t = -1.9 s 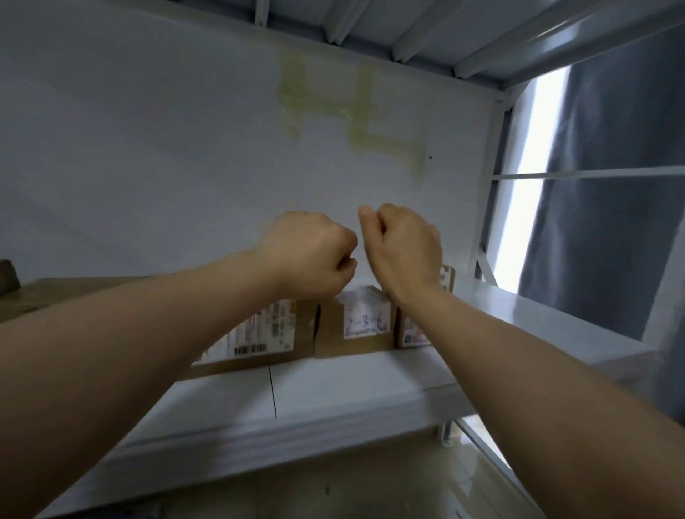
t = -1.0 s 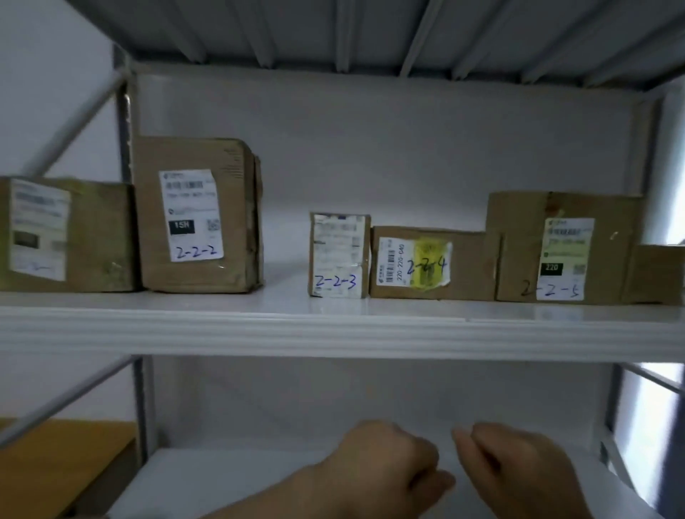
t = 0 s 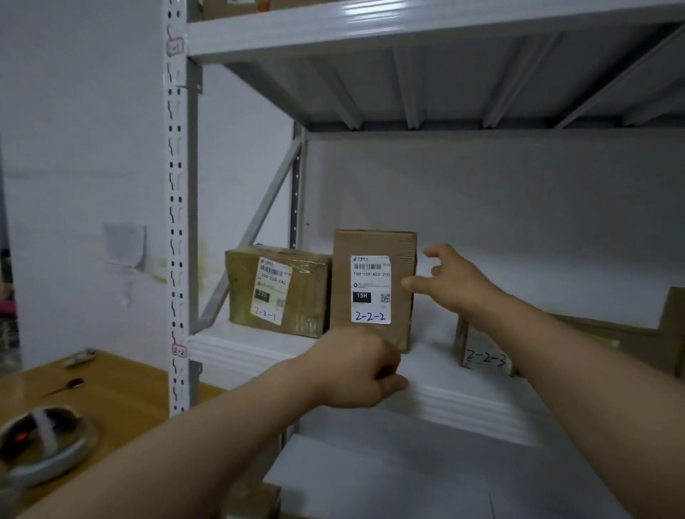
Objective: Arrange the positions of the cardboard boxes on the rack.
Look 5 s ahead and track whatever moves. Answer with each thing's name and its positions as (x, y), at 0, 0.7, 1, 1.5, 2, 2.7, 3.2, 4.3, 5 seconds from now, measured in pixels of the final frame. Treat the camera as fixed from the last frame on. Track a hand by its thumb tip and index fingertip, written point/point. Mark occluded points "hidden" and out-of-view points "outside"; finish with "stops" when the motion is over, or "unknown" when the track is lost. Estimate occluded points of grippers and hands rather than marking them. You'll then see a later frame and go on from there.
small white-labelled box marked 2-2-3: (485, 345) (484, 329) (477, 329) (436, 322) (442, 305) stops
low box with yellow-stained label marked 2-2-4: (599, 342) (599, 342) (599, 342) (599, 342) (599, 342) (603, 361) (542, 345) (620, 340) (620, 340)
tall cardboard box marked 2-2-5: (672, 332) (672, 332) (672, 332) (672, 332) (672, 332) (672, 332) (672, 332) outside outside
left hand: (406, 374)/(380, 376) (396, 302)/(412, 303) (406, 267)/(417, 265) (422, 258)/(433, 259) (598, 316)/(605, 302) (628, 349)/(635, 332) (564, 340)/(566, 319) (584, 285)/(622, 285) outside
right hand: (401, 276)/(425, 248) (483, 335)/(479, 277) (473, 333)/(475, 284) (434, 317)/(444, 274) (662, 290)/(648, 284) outside outside (677, 328)/(659, 285) outside

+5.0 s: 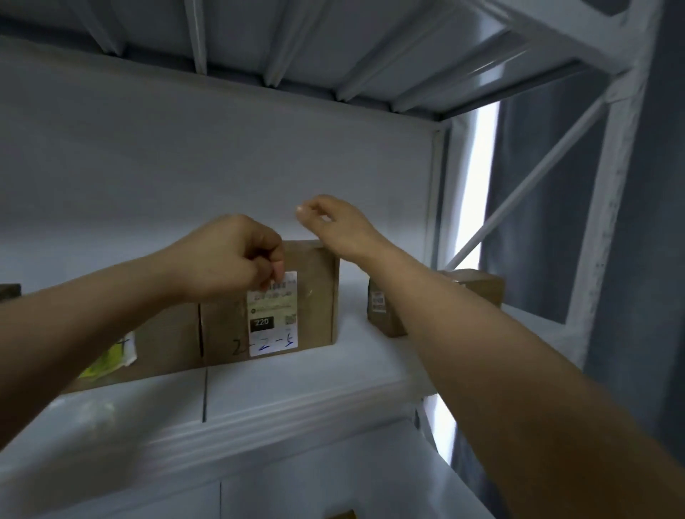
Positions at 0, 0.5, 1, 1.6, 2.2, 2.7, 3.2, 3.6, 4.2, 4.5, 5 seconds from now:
long low cardboard box with white label: (433, 302) (442, 302) (404, 308) (398, 307) (393, 306) (374, 305) (374, 305) (374, 305) (374, 305) (374, 305) hidden
left hand: (261, 267)/(278, 282) (358, 281)/(376, 293) (334, 277)/(352, 288) (333, 280)/(345, 290) (300, 271)/(318, 237) (328, 253)/(343, 239) (296, 278)/(288, 287) (157, 328)/(163, 338) outside unknown
right hand: (294, 207)/(300, 209) (399, 306)/(407, 284) (398, 288)/(376, 275) (388, 293)/(375, 294) (385, 287)/(370, 275) (408, 249)/(399, 254) (321, 268)/(322, 293) (210, 308)/(223, 340) outside unknown

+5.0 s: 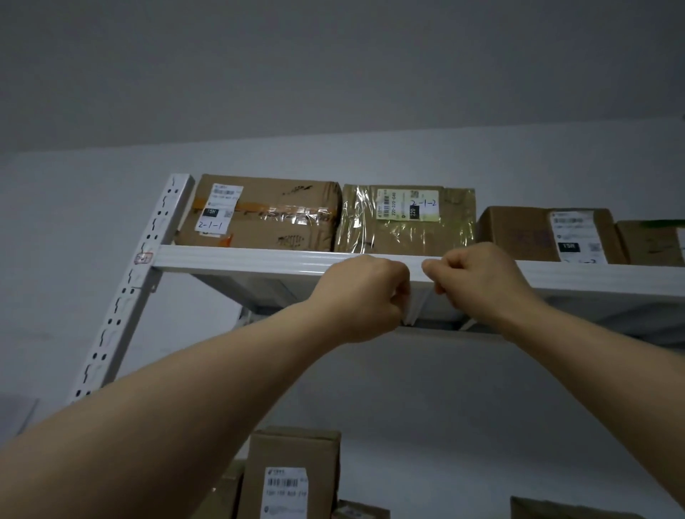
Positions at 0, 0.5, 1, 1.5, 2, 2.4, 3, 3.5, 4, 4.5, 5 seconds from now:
box with purple characters marked 2-1-3: (551, 237) (551, 237) (551, 237) (551, 237) (557, 236) (554, 236) (554, 236) (543, 230) (545, 232) (538, 229) (538, 229)
low box with green tape marked 2-1-4: (655, 243) (655, 243) (655, 243) (655, 243) (655, 243) (655, 243) (655, 243) (655, 243) (655, 243) (655, 243) outside
left hand: (402, 289)/(404, 290) (397, 252)/(393, 251) (415, 245)/(419, 227) (481, 237)/(496, 213) (514, 249)/(505, 220) (519, 252)/(502, 233) (511, 248)/(491, 231) (490, 243)/(487, 228) (498, 246)/(502, 237) (627, 243)/(626, 214) (671, 255)/(668, 226)
right hand: (425, 259)/(441, 293) (483, 246)/(471, 250) (576, 241)/(561, 235) (619, 228)/(599, 224) (651, 239)/(634, 238) (649, 247)/(624, 249) (643, 246)/(641, 251) (632, 239)/(619, 245) (634, 239)/(624, 242) outside outside

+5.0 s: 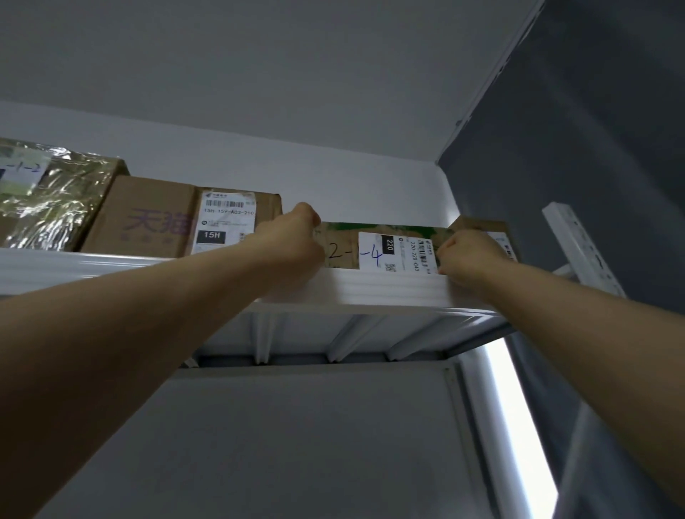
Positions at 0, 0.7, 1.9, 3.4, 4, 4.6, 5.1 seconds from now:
small box with blue-and-white label marked 2-1-5: (488, 238) (488, 238) (488, 238) (476, 251) (465, 251) stops
left hand: (304, 250)/(314, 217) (321, 247)/(305, 228) (279, 239)/(281, 246) (413, 223)/(437, 225) (402, 222)/(425, 227) (422, 236)/(447, 237) (455, 231)/(472, 205)
right hand: (442, 254)/(446, 246) (472, 261)/(475, 259) (461, 259)/(467, 261) (475, 270)/(521, 237) (462, 272)/(481, 258) (527, 263)/(519, 259) (482, 248)/(496, 249)

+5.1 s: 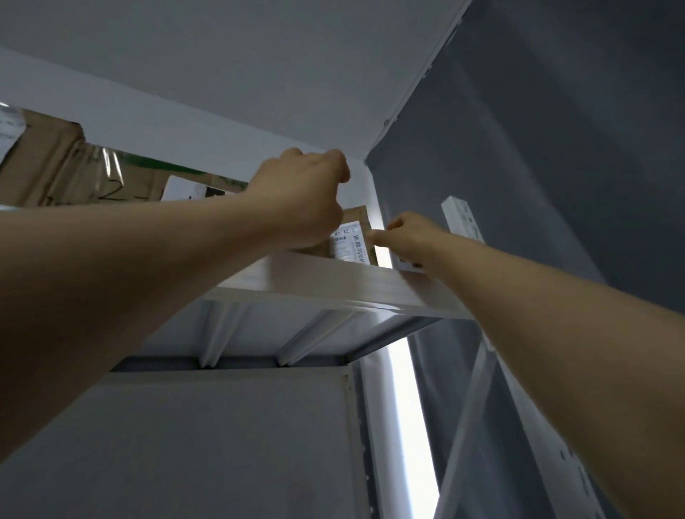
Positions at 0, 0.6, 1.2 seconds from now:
small box with blue-and-white label marked 2-1-5: (351, 238) (359, 238) (369, 233)
left hand: (317, 197)/(344, 170) (337, 204)/(334, 192) (330, 180)/(346, 158)
right hand: (365, 231)/(384, 237) (356, 246)/(355, 252) (372, 235)/(368, 244)

